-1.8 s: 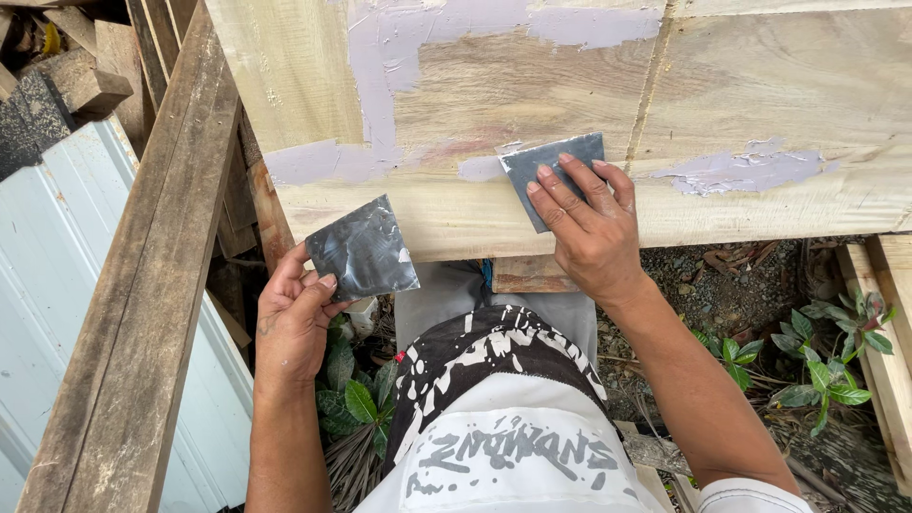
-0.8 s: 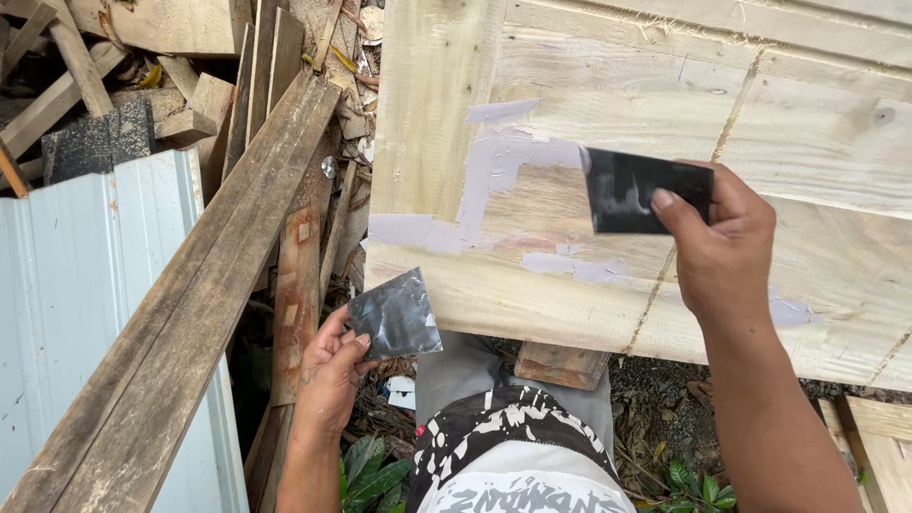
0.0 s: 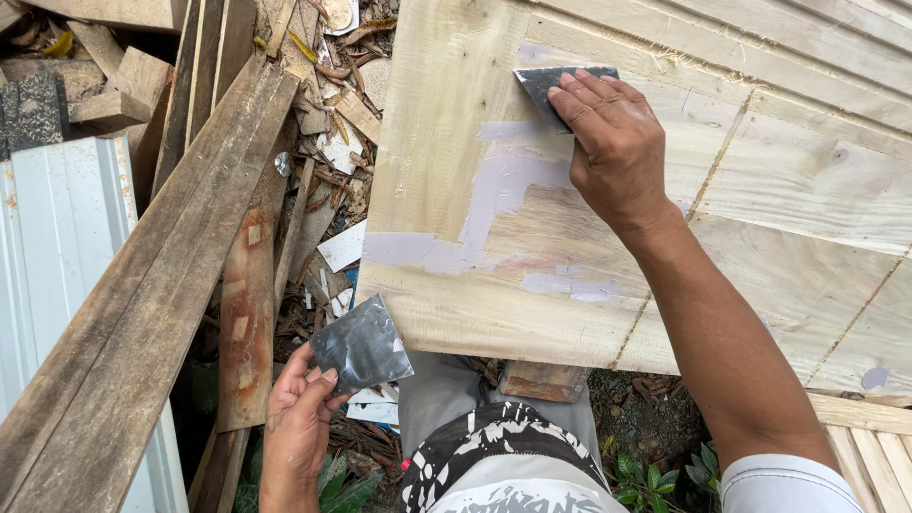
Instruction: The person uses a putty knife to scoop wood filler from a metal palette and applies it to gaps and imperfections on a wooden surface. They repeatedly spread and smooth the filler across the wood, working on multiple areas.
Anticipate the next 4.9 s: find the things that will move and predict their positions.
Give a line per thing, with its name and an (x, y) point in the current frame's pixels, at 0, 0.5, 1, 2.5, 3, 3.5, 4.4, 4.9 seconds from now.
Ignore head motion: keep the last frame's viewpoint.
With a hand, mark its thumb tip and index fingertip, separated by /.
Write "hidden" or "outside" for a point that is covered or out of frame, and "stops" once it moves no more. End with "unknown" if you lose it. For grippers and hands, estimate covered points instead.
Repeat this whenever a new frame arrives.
gray metal scraper blade (palette): (361, 346) (359, 348) (363, 346) (347, 343) (484, 274) (586, 291) (827, 487) (877, 464)
dark metal putty knife blade: (561, 93) (580, 56) (583, 55) (592, 187) (547, 305) (683, 344) (794, 495) (818, 507)
left hand: (330, 371)/(324, 337) (330, 374)/(324, 341) (333, 371)/(326, 339) (319, 372)/(310, 337) (457, 305)/(450, 271) (550, 312)/(549, 267) (839, 494)/(827, 457) (889, 463)/(900, 440)
right hand: (583, 111)/(552, 99) (585, 82)/(567, 57) (589, 79)/(569, 56) (616, 188)/(608, 169) (563, 343)/(562, 319) (681, 372)/(694, 357) (810, 495)/(811, 475) outside/(828, 510)

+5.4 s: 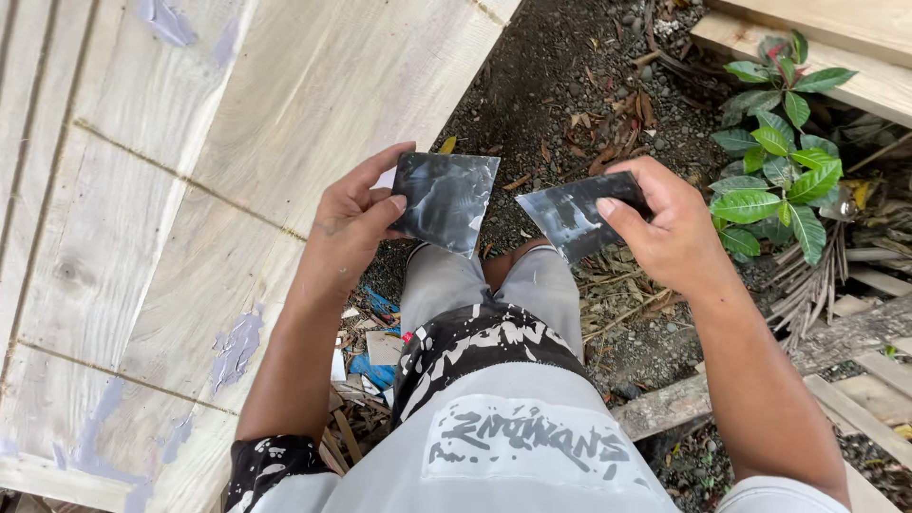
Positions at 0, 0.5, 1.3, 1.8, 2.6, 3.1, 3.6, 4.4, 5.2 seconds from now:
gray metal scraper blade (palette): (445, 200) (440, 170) (370, 289) (366, 299) (364, 300) (358, 313) (340, 271) (354, 255) (347, 258)
dark metal putty knife blade: (581, 215) (543, 175) (391, 61) (409, 67) (397, 105) (370, 140) (401, 173) (415, 207) (379, 162)
left hand: (398, 207)/(410, 151) (395, 174)/(409, 116) (348, 307)/(334, 277) (346, 318)/(330, 291) (344, 318)/(328, 291) (343, 330)/(324, 304) (325, 299)/(313, 277) (336, 274)/(335, 245) (332, 293)/(331, 290)
right hand: (605, 208)/(608, 189) (557, 159)/(556, 142) (420, 65)/(399, 50) (429, 79)/(406, 64) (416, 116)/(390, 108) (384, 163)/(359, 154) (413, 171)/(392, 158) (414, 194)/(402, 183) (406, 178)/(399, 158)

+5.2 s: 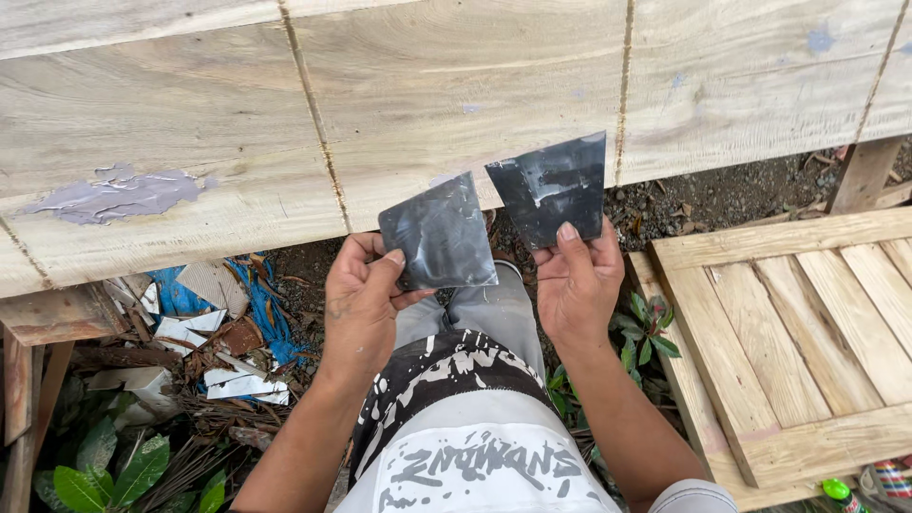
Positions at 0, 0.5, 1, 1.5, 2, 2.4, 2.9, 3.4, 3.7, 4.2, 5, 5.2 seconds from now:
gray metal scraper blade (palette): (439, 237) (475, 270) (444, 248) (462, 243) (490, 244) (504, 236) (519, 220) (511, 217) (495, 210) (509, 241) (440, 182) (449, 206)
dark metal putty knife blade: (553, 188) (560, 193) (570, 175) (568, 200) (577, 209) (581, 224) (560, 263) (561, 272) (569, 266) (591, 257) (653, 253) (659, 232)
left hand: (395, 255)/(394, 250) (439, 283)/(453, 259) (427, 310)/(448, 303) (444, 303)/(466, 296) (468, 299)/(493, 286) (479, 293)/(502, 279) (495, 274)/(517, 264) (483, 276)/(508, 272) (464, 271)/(490, 264) (482, 298)/(504, 287) (391, 220)/(398, 192) (401, 230)/(409, 207)
right hand: (566, 228)/(574, 204) (579, 240)/(573, 218) (614, 202)/(601, 186) (619, 235)/(598, 211) (615, 252)/(600, 222) (613, 267)/(592, 239) (590, 287)/(568, 260) (605, 285)/(591, 267) (619, 280)/(605, 262) (650, 268)/(634, 248) (704, 267)/(701, 252) (698, 244)/(712, 226)

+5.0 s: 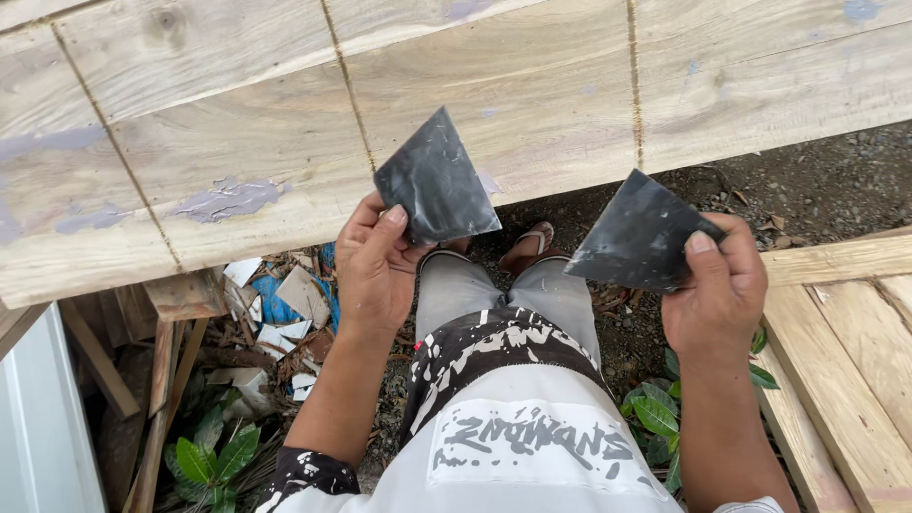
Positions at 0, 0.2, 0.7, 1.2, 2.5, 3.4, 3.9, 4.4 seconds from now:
gray metal scraper blade (palette): (435, 182) (447, 203) (435, 222) (422, 195) (430, 185) (422, 183) (336, 225) (356, 243)
dark metal putty knife blade: (644, 235) (648, 215) (540, 172) (489, 213) (504, 248) (505, 243) (552, 162) (472, 53)
left hand: (396, 215)/(402, 193) (407, 225)/(415, 207) (424, 238)/(441, 193) (400, 195)/(424, 165) (406, 186)/(417, 158) (382, 166)/(390, 123) (308, 230)/(299, 201) (331, 247)/(325, 223)
right hand: (696, 243)/(691, 229) (688, 222)/(698, 203) (569, 198)/(585, 174) (519, 221)/(526, 197) (537, 250)/(544, 225) (525, 230)/(512, 204) (569, 168)/(571, 150) (501, 65)/(481, 52)

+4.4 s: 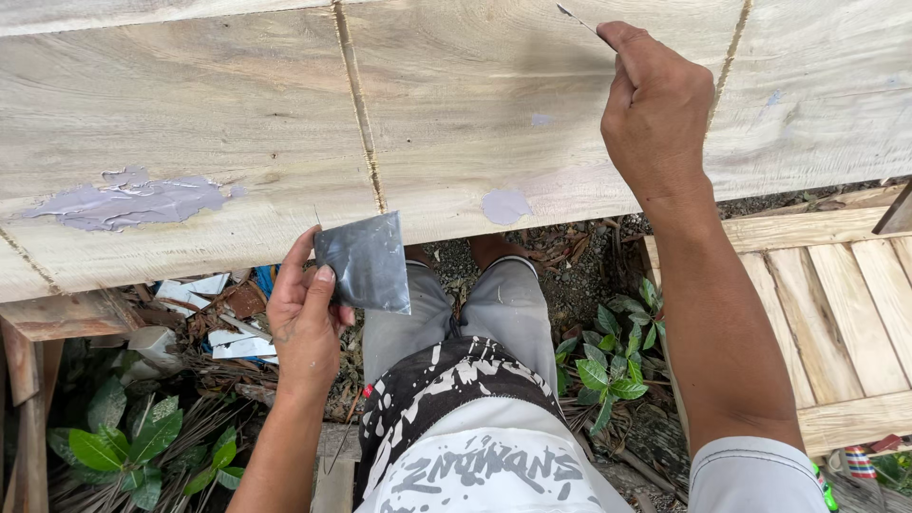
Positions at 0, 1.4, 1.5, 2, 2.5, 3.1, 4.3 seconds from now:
gray metal scraper blade (palette): (363, 264) (351, 256) (351, 255) (368, 268) (545, 282) (863, 386) outside
dark metal putty knife blade: (587, 26) (629, 125) (624, 180) (607, 273) (759, 407) (826, 480) (898, 472)
left hand: (331, 271)/(315, 230) (316, 269)/(296, 231) (316, 269)/(297, 232) (333, 288)/(327, 265) (510, 302)/(501, 247) (868, 397)/(871, 350) outside
right hand: (626, 56)/(603, 29) (654, 159)/(649, 130) (650, 186)/(653, 165) (637, 277)/(642, 254) (789, 425)/(793, 389) (840, 504)/(832, 475) (897, 488)/(889, 473)

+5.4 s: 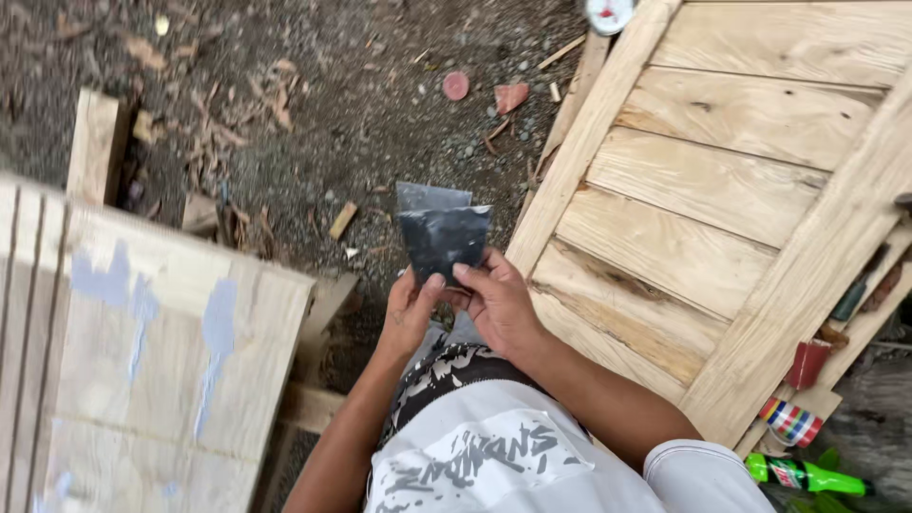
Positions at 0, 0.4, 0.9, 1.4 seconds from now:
gray metal scraper blade (palette): (433, 201) (294, 253) (263, 285) (320, 271)
dark metal putty knife blade: (445, 244) (300, 288) (277, 313) (316, 303)
left hand: (439, 282)/(447, 260) (301, 315)/(323, 308) (271, 339)/(297, 330) (298, 328)/(318, 315)
right hand: (463, 268)/(462, 252) (319, 310)/(317, 307) (301, 353)/(298, 355) (346, 318)/(335, 316)

